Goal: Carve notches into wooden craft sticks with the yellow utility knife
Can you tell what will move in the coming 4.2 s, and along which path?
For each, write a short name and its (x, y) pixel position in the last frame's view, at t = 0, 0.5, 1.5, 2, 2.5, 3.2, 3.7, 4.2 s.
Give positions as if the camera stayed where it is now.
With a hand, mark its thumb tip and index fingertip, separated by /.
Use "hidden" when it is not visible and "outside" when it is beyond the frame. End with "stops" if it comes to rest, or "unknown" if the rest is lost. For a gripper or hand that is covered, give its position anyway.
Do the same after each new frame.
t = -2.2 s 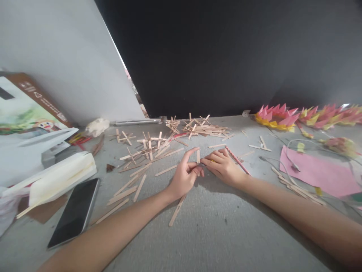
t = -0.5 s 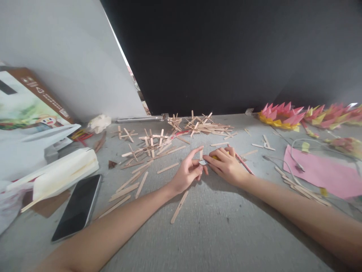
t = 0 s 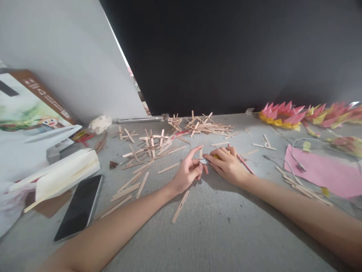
yellow utility knife: (212, 159) (212, 157) (221, 164) (218, 170) (217, 168) (218, 165) (218, 165) (215, 167)
wooden craft stick: (201, 158) (202, 160) (205, 163) (205, 165) (205, 166) (205, 165) (201, 158) (201, 158)
left hand: (205, 165)/(203, 147) (206, 167)/(204, 149) (209, 173)/(209, 155) (209, 174)/(209, 155) (209, 173)/(210, 155) (212, 172)/(208, 153) (208, 164)/(202, 145) (208, 163)/(202, 149)
right hand: (210, 163)/(204, 158) (213, 158)/(206, 153) (214, 166)/(207, 169) (219, 166)/(207, 170) (218, 167)/(208, 170) (211, 166)/(209, 169) (216, 165)/(210, 169) (216, 164)/(213, 166)

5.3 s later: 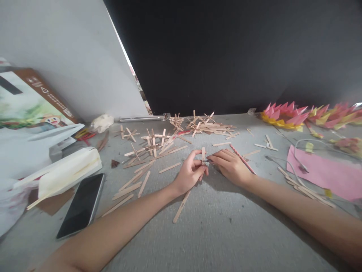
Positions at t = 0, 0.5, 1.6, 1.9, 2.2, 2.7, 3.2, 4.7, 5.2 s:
left hand: (209, 165)/(206, 157) (210, 165)/(206, 157) (209, 165)/(205, 146) (211, 166)/(207, 150) (208, 164)/(205, 147) (210, 166)/(207, 149) (212, 168)/(209, 149) (211, 165)/(204, 146) (211, 166)/(205, 146)

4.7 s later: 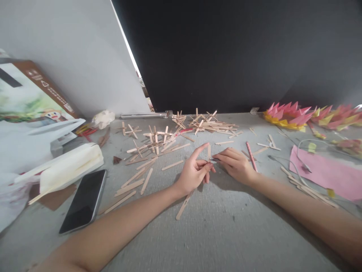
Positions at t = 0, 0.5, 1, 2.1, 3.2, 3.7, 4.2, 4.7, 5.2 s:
yellow utility knife: (215, 159) (216, 160) (216, 161) (218, 152) (214, 164) stops
wooden craft stick: (209, 156) (210, 155) (210, 156) (208, 160) stops
left hand: (215, 163)/(207, 144) (215, 164)/(209, 144) (215, 163)/(210, 146) (210, 168)/(210, 156) (212, 173)/(211, 161) stops
right hand: (221, 161)/(212, 158) (221, 161)/(212, 158) (221, 161)/(211, 160) (220, 157)/(219, 156) (218, 166)/(221, 165) stops

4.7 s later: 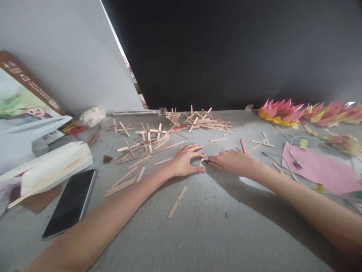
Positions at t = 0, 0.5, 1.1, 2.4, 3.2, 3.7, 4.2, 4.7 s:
yellow utility knife: (208, 161) (208, 161) (207, 161) (207, 160) (206, 160) (205, 160) (206, 161) (214, 153)

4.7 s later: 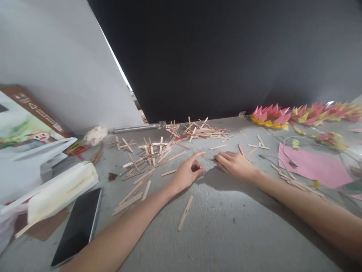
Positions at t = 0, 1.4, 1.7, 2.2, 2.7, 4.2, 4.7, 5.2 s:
yellow utility knife: (216, 160) (211, 167) (211, 166) (211, 165) (211, 166) (214, 163) stops
left hand: (208, 171)/(206, 155) (212, 170)/(208, 176) (212, 170)/(208, 179) stops
right hand: (215, 163)/(217, 164) (215, 168)/(206, 164) (215, 168)/(206, 164) (213, 167)/(206, 163) stops

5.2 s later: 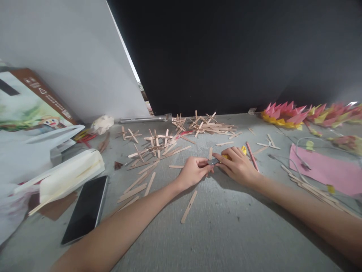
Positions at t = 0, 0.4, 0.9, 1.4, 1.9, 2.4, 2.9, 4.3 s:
wooden craft stick: (210, 159) (213, 162) (215, 165) (212, 159) (213, 159) (214, 160) (213, 163) (211, 160)
right hand: (219, 164)/(211, 156) (227, 157)/(219, 155) (217, 168)/(219, 165) (221, 164)/(218, 158) (222, 166)/(215, 162) (222, 167)/(215, 164) (220, 166)/(214, 166) (218, 166)/(212, 162)

